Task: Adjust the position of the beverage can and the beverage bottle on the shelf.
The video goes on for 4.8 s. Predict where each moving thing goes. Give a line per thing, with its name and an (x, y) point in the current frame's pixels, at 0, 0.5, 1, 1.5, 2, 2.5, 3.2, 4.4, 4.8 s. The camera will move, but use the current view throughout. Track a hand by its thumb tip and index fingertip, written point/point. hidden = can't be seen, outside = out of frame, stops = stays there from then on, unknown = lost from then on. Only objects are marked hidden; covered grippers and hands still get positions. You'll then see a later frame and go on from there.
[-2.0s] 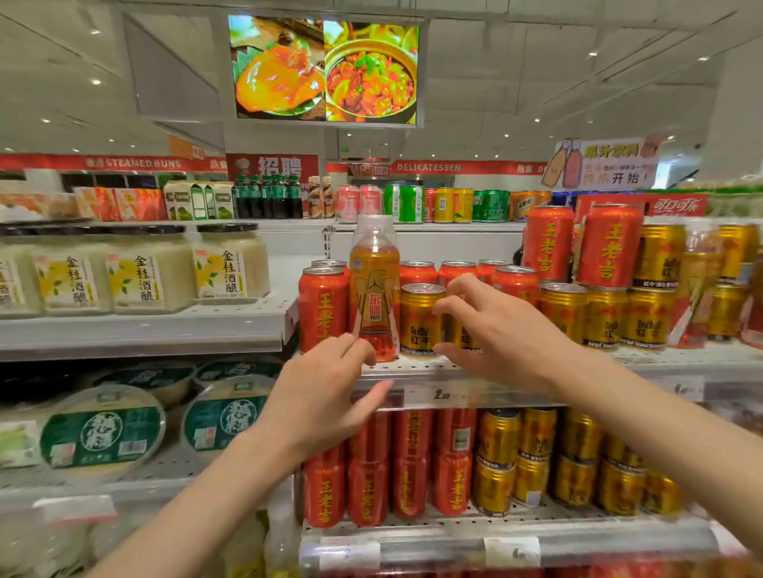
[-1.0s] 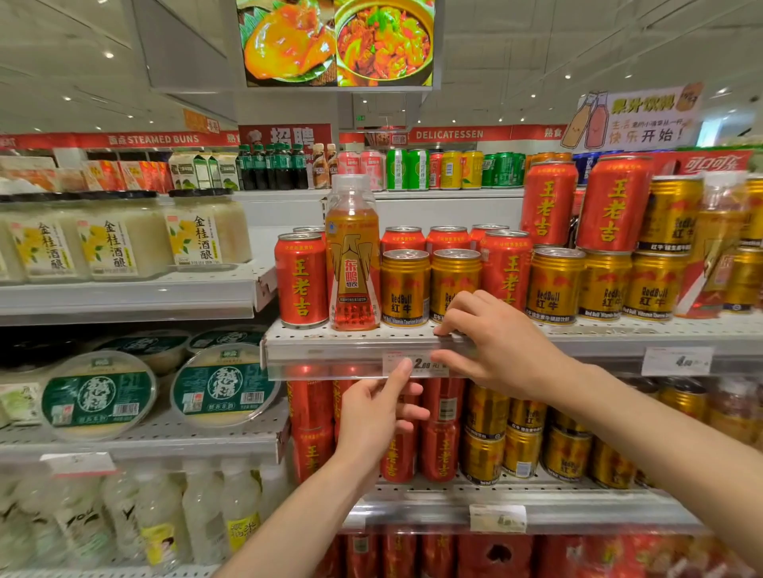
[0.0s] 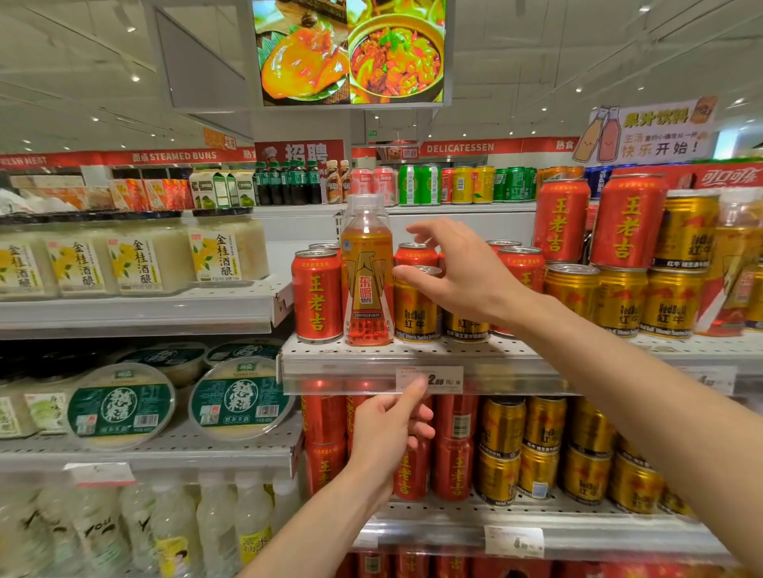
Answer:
left hand: (426, 379)/(431, 407) (424, 380)/(429, 409) (428, 380)/(431, 405) (428, 378)/(430, 407) (436, 376)/(433, 401) (434, 375)/(433, 400) (437, 372)/(437, 401) (427, 473)/(414, 423) (513, 501)/(486, 455)
right hand: (396, 268)/(407, 229) (362, 263)/(377, 219) (407, 265)/(415, 265) (417, 273)/(419, 274) (464, 281)/(465, 270) (484, 255)/(479, 248) (520, 260)/(527, 245) (540, 495)/(555, 450) (651, 532)/(641, 492)

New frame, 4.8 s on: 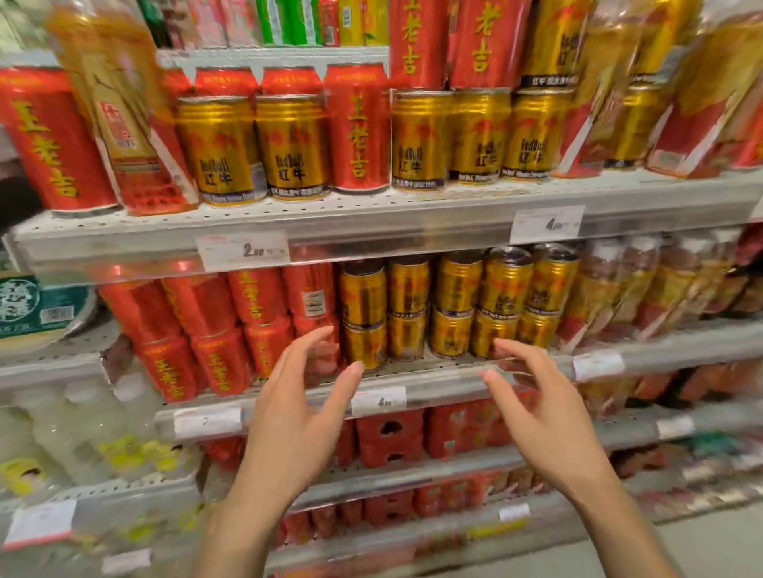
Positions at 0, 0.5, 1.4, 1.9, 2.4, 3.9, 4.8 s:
left hand: (358, 366)/(336, 326) (514, 315)/(488, 288) (543, 221)/(539, 234) (550, 220)/(544, 236) (552, 216)/(539, 235) (555, 215)/(544, 236) (556, 209)/(540, 234)
right hand: (491, 370)/(492, 337) (623, 307)/(608, 282) (598, 197)/(603, 187) (603, 194)/(609, 184) (611, 192)/(610, 185) (473, 129)/(447, 74) (441, 102)/(428, 88)

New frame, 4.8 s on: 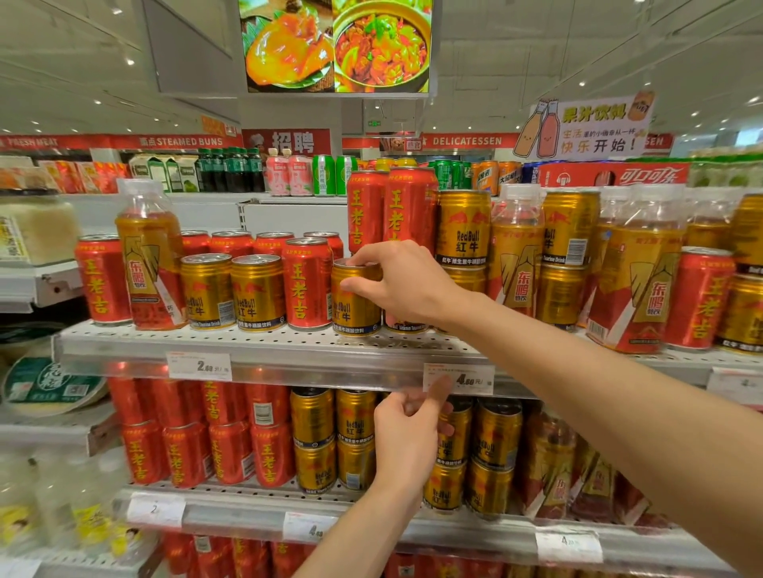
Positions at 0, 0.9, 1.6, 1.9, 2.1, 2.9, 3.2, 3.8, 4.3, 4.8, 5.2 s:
left hand: (446, 370)/(443, 389) (444, 376)/(443, 391) (443, 376)/(444, 392) (443, 377)/(444, 393) (443, 376)/(441, 391) (449, 374)/(443, 390) (450, 373)/(442, 388) (455, 375)/(449, 391) (461, 375)/(457, 390) (461, 373)/(457, 387) (464, 374)/(463, 392)
right hand: (339, 277)/(346, 261) (425, 276)/(432, 263) (422, 233)/(442, 203) (402, 197)/(421, 165) (402, 195)/(419, 165) (457, 196)/(464, 182) (457, 200)/(467, 189) (517, 206)/(524, 170) (514, 206)/(525, 174) (556, 187)/(556, 159) (560, 208)/(561, 186)

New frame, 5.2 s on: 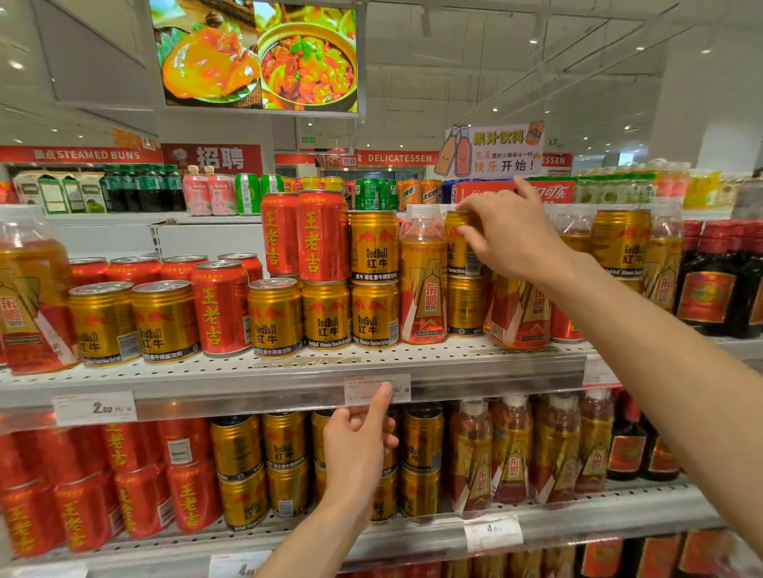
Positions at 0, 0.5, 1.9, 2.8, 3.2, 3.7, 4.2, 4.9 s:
left hand: (382, 384)/(384, 401) (381, 385)/(385, 402) (449, 443)/(445, 437) (580, 401)/(576, 362) (569, 382)/(580, 352) (579, 386)/(581, 352) stops
right hand: (458, 226)/(459, 206) (457, 224)/(465, 209) (580, 471)/(584, 436) (650, 368)/(648, 346) (641, 353)/(643, 348) (648, 342)/(647, 338) (639, 244)/(653, 195) (632, 244)/(642, 200)

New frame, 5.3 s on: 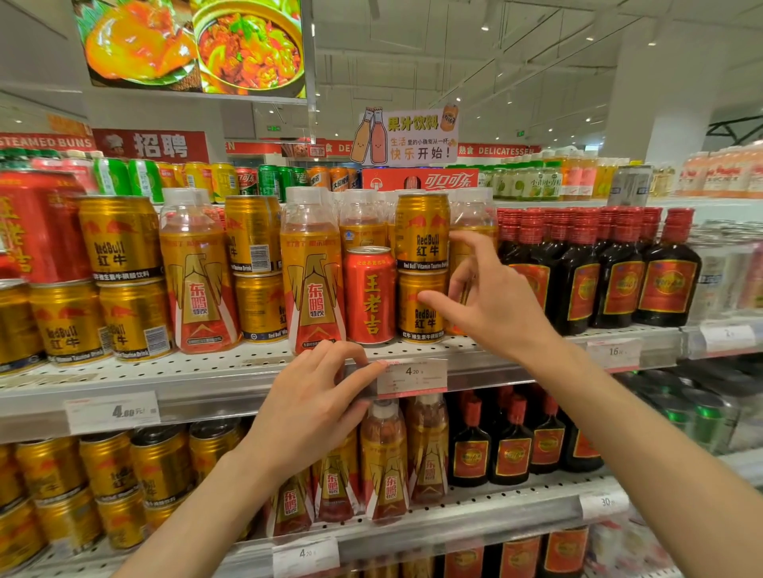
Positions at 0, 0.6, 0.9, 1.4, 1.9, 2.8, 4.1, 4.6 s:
left hand: (366, 397)/(377, 358) (364, 399)/(374, 359) (372, 397)/(380, 354) (375, 396)/(383, 356) (376, 399)/(383, 357) (377, 401)/(384, 356) (372, 399)/(378, 356) (397, 424)/(386, 377)
right hand: (423, 291)/(452, 235) (422, 300)/(450, 265) (482, 260)/(495, 238) (466, 238)/(493, 180) (462, 237)/(491, 178) (451, 262)/(476, 220) (430, 314)/(451, 282) (484, 407)/(487, 374)

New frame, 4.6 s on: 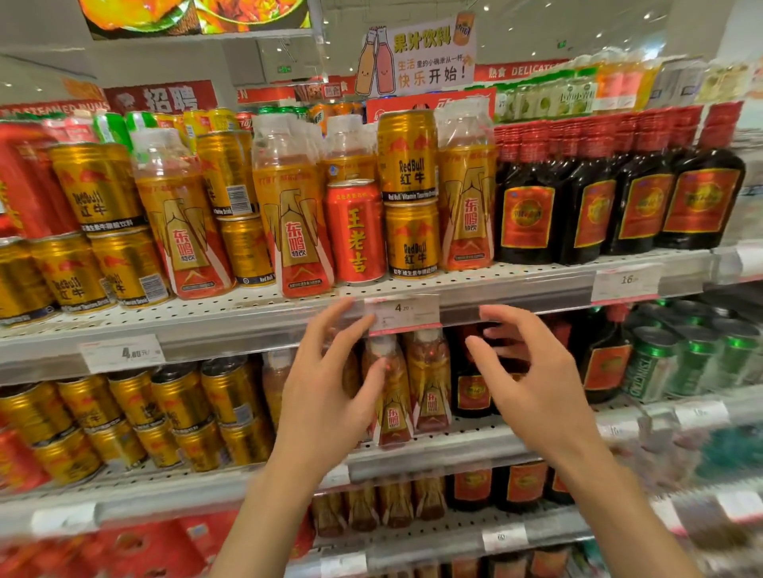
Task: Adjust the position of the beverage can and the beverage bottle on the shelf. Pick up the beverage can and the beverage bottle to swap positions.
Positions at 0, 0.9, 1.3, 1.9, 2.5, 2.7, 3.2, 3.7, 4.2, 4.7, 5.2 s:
gold Red Bull can: (408, 156) (408, 156) (408, 156) (407, 162) (384, 168) (381, 184) (357, 199) (254, 210) (62, 246) outside (2, 266)
left hand: (384, 361)/(373, 317) (288, 318)/(279, 276) (309, 249)/(307, 210) (322, 226)/(318, 194) (375, 203)/(359, 151) (378, 200)/(361, 156) (369, 215)/(352, 179) (260, 229)/(248, 196) (55, 270)/(66, 228) outside (13, 289)/outside
right hand: (473, 343)/(478, 310) (477, 308)/(486, 284) (394, 147)/(425, 99) (385, 136)/(410, 118) (374, 129)/(401, 127) (370, 141)/(392, 141) (355, 137)/(356, 148) (240, 141)/(250, 158) (25, 183)/(52, 199) outside/(16, 158) (106, 145)/(151, 124)

